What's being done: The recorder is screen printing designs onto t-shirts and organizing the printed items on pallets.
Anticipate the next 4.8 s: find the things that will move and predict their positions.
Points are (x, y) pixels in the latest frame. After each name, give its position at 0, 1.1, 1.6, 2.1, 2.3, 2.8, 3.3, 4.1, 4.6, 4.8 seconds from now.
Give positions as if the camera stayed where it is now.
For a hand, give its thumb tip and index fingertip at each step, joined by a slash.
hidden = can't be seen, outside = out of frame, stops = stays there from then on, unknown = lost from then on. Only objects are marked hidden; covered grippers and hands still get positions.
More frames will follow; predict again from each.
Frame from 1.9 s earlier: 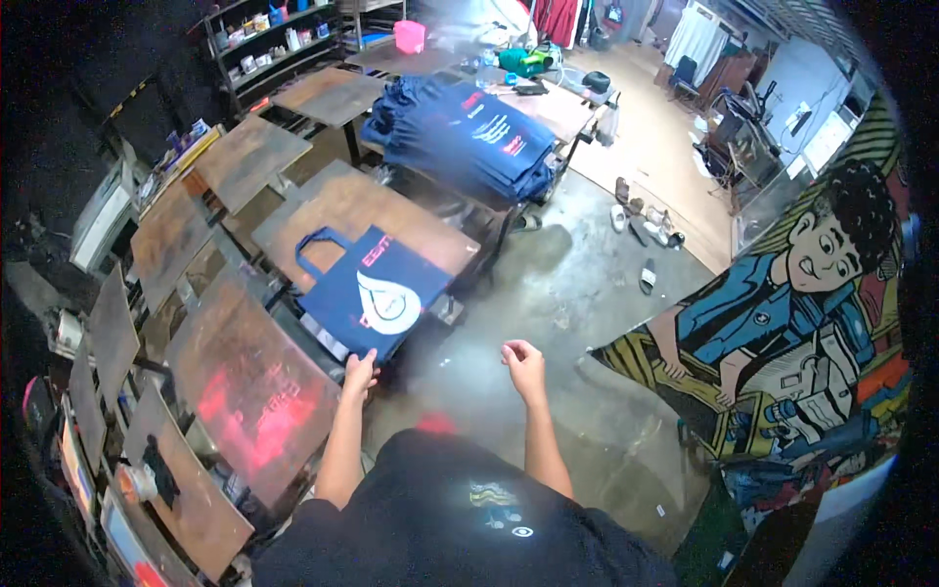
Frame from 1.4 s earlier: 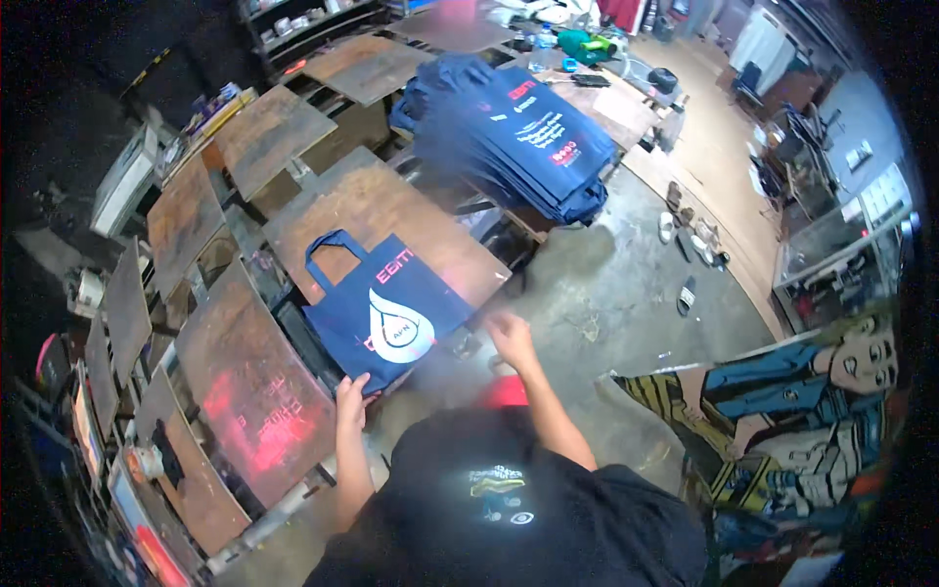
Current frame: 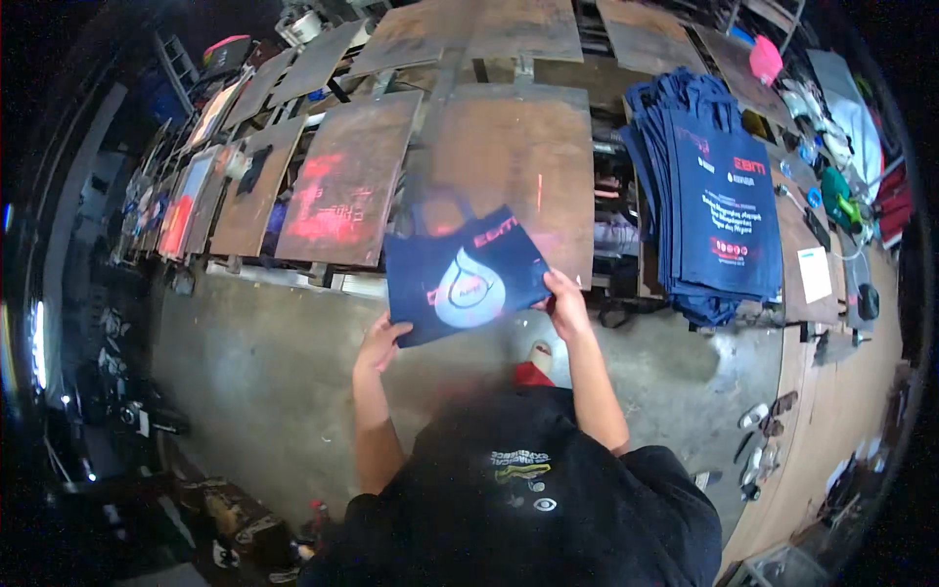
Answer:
navy printed tote bag: (465, 280) (315, 422) (240, 398) (203, 375) (202, 365) (175, 355) (181, 374) (156, 361) (138, 343) (131, 334)
left hand: (410, 326)/(410, 311) (301, 459)/(291, 440) (261, 446)/(254, 439) (227, 420)/(223, 414) (216, 406)/(212, 400) (180, 386)/(178, 385) (181, 397)/(181, 398) (156, 377)/(154, 374) (140, 363)/(140, 362) (134, 357)/(134, 353)
right hand: (548, 273)/(536, 269) (338, 384)/(334, 371) (248, 365)/(236, 356) (218, 343)/(206, 335) (211, 335)/(202, 328) (182, 324)/(173, 318) (172, 343)/(175, 340) (159, 332)/(161, 333) (138, 322)/(140, 322) (127, 314)/(128, 313)

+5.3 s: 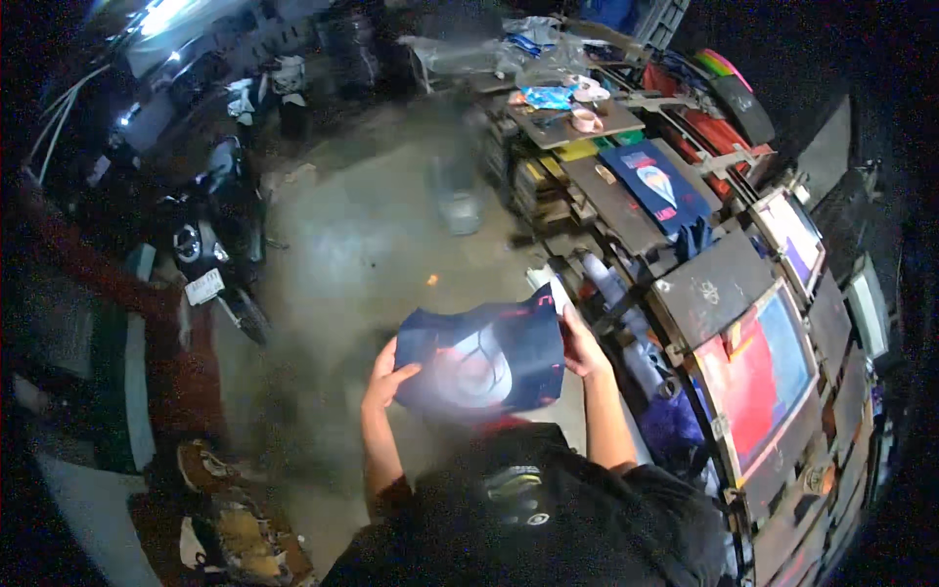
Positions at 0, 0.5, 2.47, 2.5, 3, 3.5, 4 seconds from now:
navy printed tote bag: (478, 358) (500, 235) (665, 179) (662, 182) (658, 191) (662, 189) (654, 201)
left hand: (420, 372)/(415, 339) (398, 294)/(406, 287) (617, 163)/(622, 157) (616, 165)/(621, 158) (610, 173)/(616, 162) (616, 179)/(621, 152) (610, 198)/(617, 175)
right hand: (562, 309)/(536, 316) (560, 198)/(551, 193) (678, 228)/(679, 231) (676, 232)/(677, 235) (666, 253)/(663, 256) (677, 241)/(682, 254) (687, 233)/(694, 248)

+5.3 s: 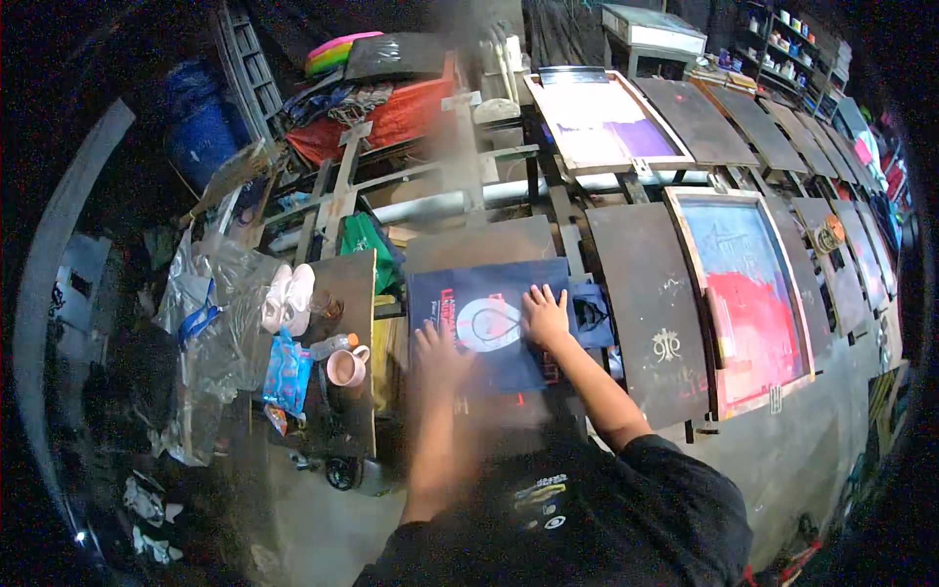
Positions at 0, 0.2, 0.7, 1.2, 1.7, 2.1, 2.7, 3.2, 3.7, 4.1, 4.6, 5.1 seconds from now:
left hand: (477, 355)/(443, 321) (480, 360)/(445, 325) (486, 385)/(462, 366) (540, 449)/(544, 438) outside outside unknown
right hand: (523, 317)/(527, 291) (523, 319)/(527, 293) (525, 320)/(543, 287) (566, 418)/(579, 398) (681, 520)/(700, 502) (776, 551)/(789, 537) outside/(792, 584) (842, 518)/(844, 513) (861, 474)/(862, 470) unknown

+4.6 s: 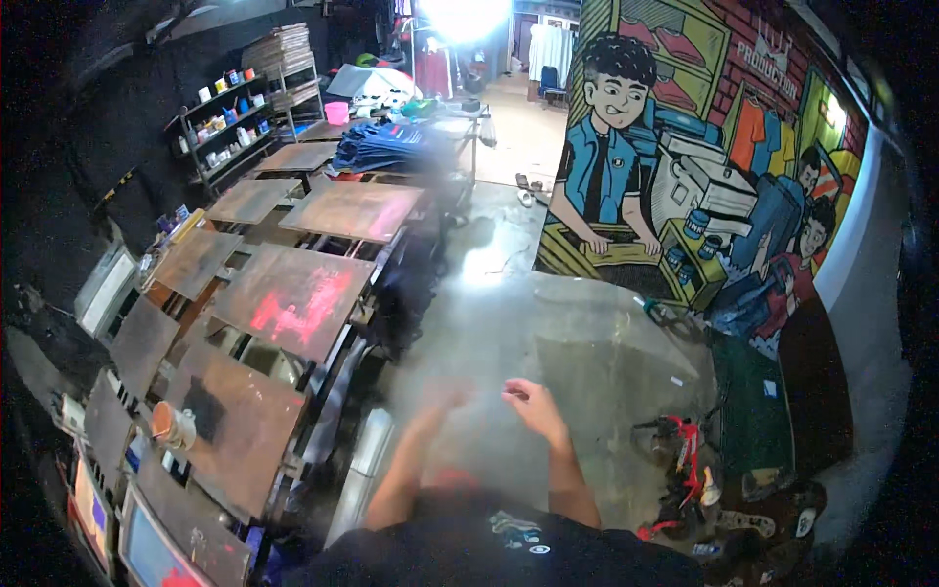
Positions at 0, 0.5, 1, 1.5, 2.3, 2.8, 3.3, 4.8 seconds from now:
navy printed tote bag: (389, 139) (389, 139) (389, 139) (389, 139) (389, 139) (389, 139) (389, 139) (410, 146)
left hand: (464, 383)/(471, 382) (455, 302)/(460, 305) (476, 237)/(479, 241) (494, 209)/(495, 215) (470, 156)/(471, 159) (460, 137)/(457, 137) (450, 144)/(445, 139) (433, 140)/(435, 143)
right hand: (508, 397)/(511, 388) (503, 313)/(509, 305) (508, 237)/(511, 234) (520, 212)/(523, 211) (497, 169)/(498, 170) (489, 145)/(488, 146) (493, 140)/(491, 141) (441, 136)/(440, 137)

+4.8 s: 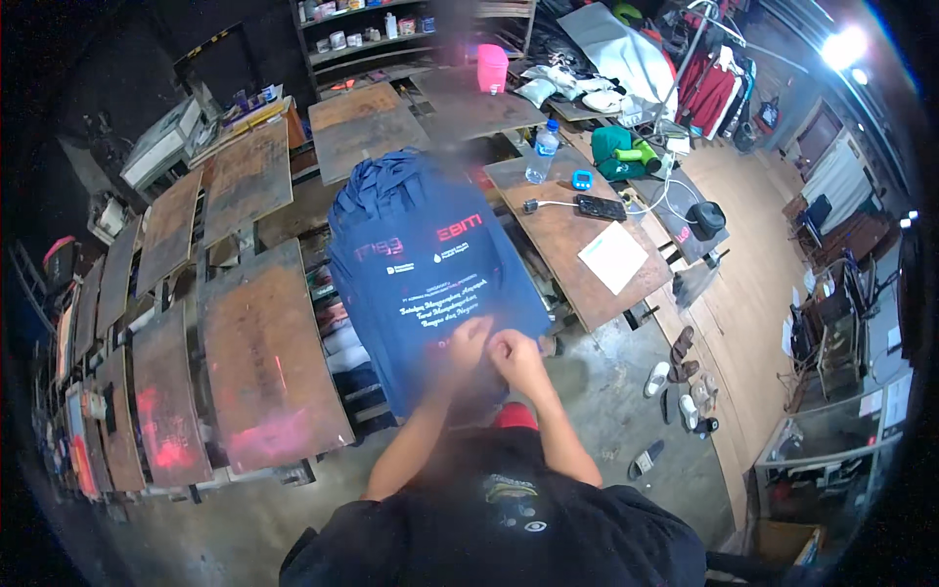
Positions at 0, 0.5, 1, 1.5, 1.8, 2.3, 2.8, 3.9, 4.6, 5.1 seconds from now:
navy printed tote bag: (437, 291) (435, 286) (433, 281) (432, 288) (441, 286) (438, 282) (438, 283) (439, 276) (423, 284) (417, 289)
left hand: (488, 323)/(492, 327) (470, 292)/(466, 310) (506, 314)/(477, 322) (487, 299)/(465, 318) (463, 262)/(448, 283) (504, 305)/(496, 330) (484, 292)/(472, 314) (475, 291)/(467, 291) (420, 288)/(419, 297) (394, 247)/(395, 241)
right hand: (496, 344)/(496, 342) (483, 363)/(480, 359) (491, 291)/(496, 293) (489, 303)/(492, 290) (488, 319)/(493, 308) (503, 297)/(507, 285) (499, 293)/(503, 278) (488, 306)/(489, 271) (487, 346)/(468, 344) (492, 367)/(478, 364)

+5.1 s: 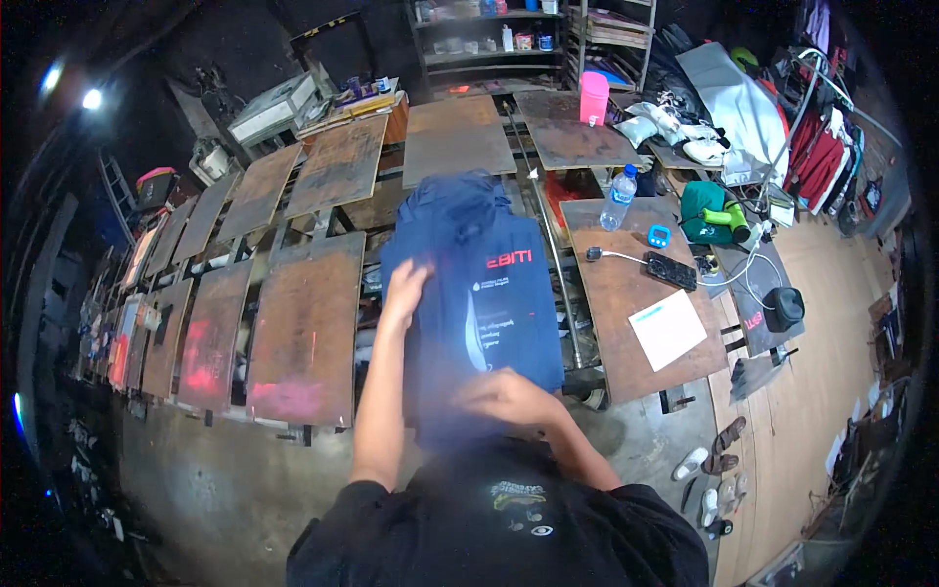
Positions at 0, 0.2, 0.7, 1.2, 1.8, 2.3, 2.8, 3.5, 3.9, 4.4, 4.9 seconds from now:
navy printed tote bag: (448, 311) (455, 240) (479, 255) (465, 317) (467, 314) (463, 324) (477, 330) (468, 336) (450, 330) (439, 340) (497, 358)
left hand: (433, 266)/(439, 261) (439, 192)/(446, 181) (383, 259)/(389, 250) (388, 312)/(377, 303) (426, 293)/(403, 273) (466, 308)/(462, 326) (493, 333)/(479, 343) (482, 341)/(472, 341) (450, 340)/(441, 337) (437, 390)/(444, 364) (434, 366)/(429, 354)
right hand: (472, 408)/(461, 400) (493, 361)/(486, 347) (496, 386)/(486, 370) (559, 342)/(569, 330) (550, 342)/(554, 346) (479, 385)/(499, 379) (527, 339)/(522, 345) (489, 371)/(490, 352) (465, 389)/(460, 364) (456, 356)/(457, 352) (574, 352)/(581, 351)

